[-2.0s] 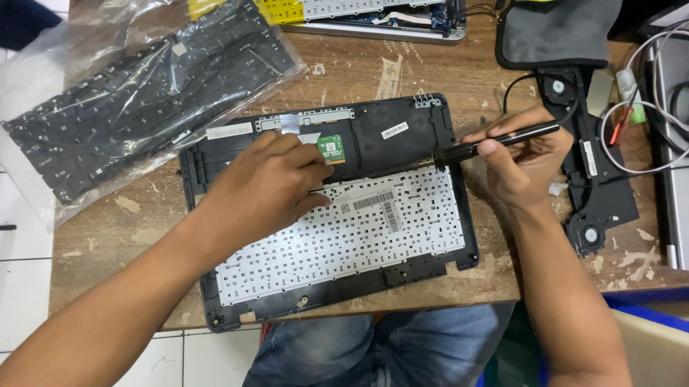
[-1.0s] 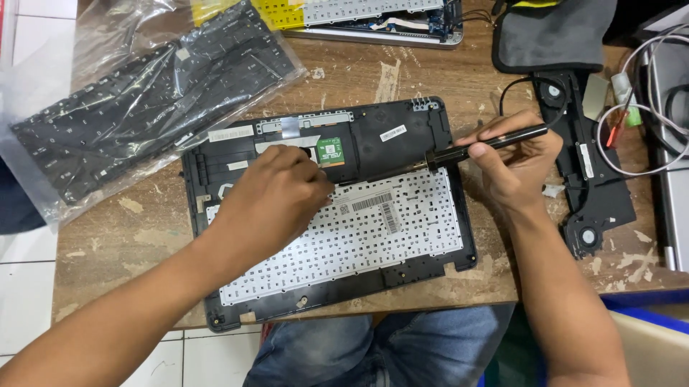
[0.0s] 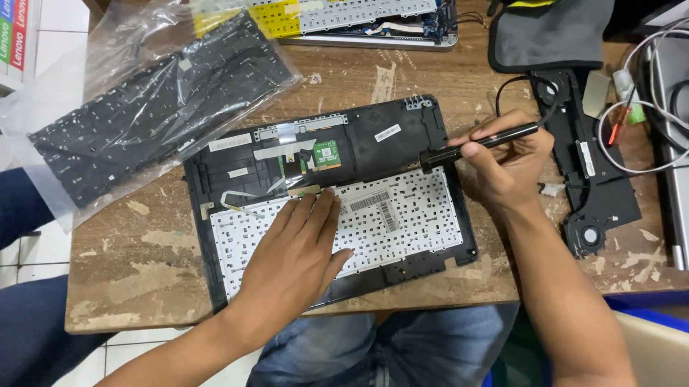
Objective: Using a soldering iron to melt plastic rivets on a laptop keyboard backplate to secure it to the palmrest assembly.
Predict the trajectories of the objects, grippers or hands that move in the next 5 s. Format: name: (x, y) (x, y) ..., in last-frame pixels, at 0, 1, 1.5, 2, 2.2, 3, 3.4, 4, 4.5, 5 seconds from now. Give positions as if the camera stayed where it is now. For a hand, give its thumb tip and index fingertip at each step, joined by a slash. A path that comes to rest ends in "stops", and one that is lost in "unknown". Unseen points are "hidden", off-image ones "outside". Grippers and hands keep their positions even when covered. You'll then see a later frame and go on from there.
black soldering iron: (444, 156) (443, 154) (445, 154) (442, 155) (442, 155) (443, 156) (443, 162) (445, 165) (445, 163) (469, 153)
right hand: (464, 140)/(474, 142) (462, 138)/(473, 142) (465, 139)/(476, 140) (463, 140)/(474, 142) (463, 141)/(475, 143) (463, 144)/(473, 142) (461, 155)/(474, 150) (464, 168)/(479, 160) (466, 167)/(481, 159) (492, 153)/(511, 144)

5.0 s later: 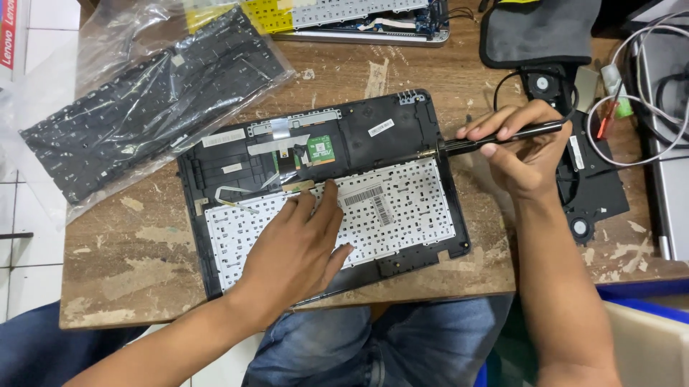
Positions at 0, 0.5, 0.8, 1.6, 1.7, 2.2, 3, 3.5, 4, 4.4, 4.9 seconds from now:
black soldering iron: (460, 146) (473, 141) (480, 138) (484, 134) (484, 133) (484, 123) (476, 105) (478, 111) (478, 111) (486, 108) (496, 108)
left hand: (354, 248)/(333, 204) (356, 252)/(331, 207) (352, 243)/(330, 215) (372, 292)/(364, 194) (371, 287)/(360, 200) (357, 189)/(356, 138) (350, 183)/(354, 127) (360, 194)/(360, 175) (333, 203)/(367, 178) (377, 208)/(378, 168) (371, 195)/(391, 168)
right hand: (482, 146)/(501, 137) (498, 135)/(515, 123) (504, 124)/(517, 114) (510, 111)/(519, 107) (508, 109)/(516, 106) (514, 92)/(518, 98) (498, 69)/(504, 73) (497, 79)/(502, 85) (501, 78)/(507, 86) (512, 72)/(515, 84) (524, 70)/(525, 78)

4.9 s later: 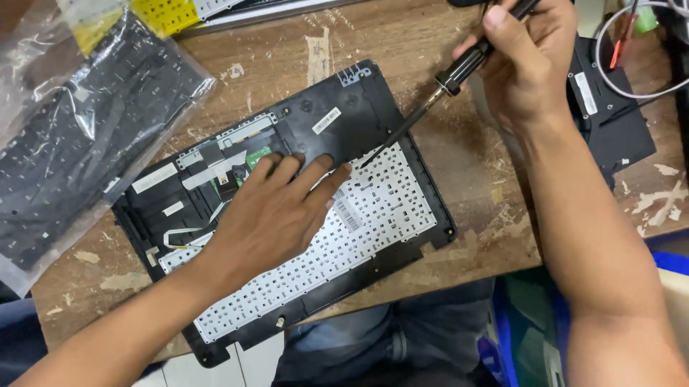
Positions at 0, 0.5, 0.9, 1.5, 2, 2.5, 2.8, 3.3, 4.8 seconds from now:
black soldering iron: (459, 71) (461, 72) (458, 71) (444, 74) (446, 69) (373, 118) (384, 113) (441, 86) (441, 81)
left hand: (329, 203)/(346, 167) (330, 199)/(348, 163) (336, 200)/(343, 167) (322, 197)/(340, 168) (247, 187)/(242, 175) (226, 191)/(230, 171) (229, 184)/(235, 169) (318, 180)/(322, 166) (341, 155)/(351, 145)
right hand: (486, 14)/(490, 23) (486, 15)/(494, 28) (481, 16)/(495, 30) (464, 21)/(479, 30) (468, 16)/(484, 25) (390, 86)/(403, 83) (400, 78)/(413, 75) (464, 35)/(477, 38) (459, 30)/(472, 39)

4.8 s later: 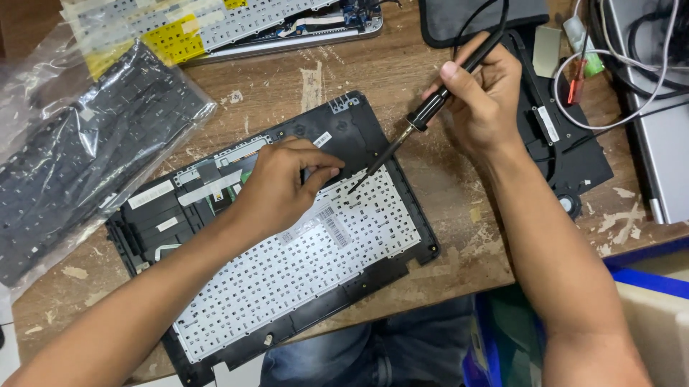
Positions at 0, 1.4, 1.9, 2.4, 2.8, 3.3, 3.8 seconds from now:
left hand: (336, 174)/(345, 165) (334, 180)/(325, 163) (334, 182)/(325, 161) stops

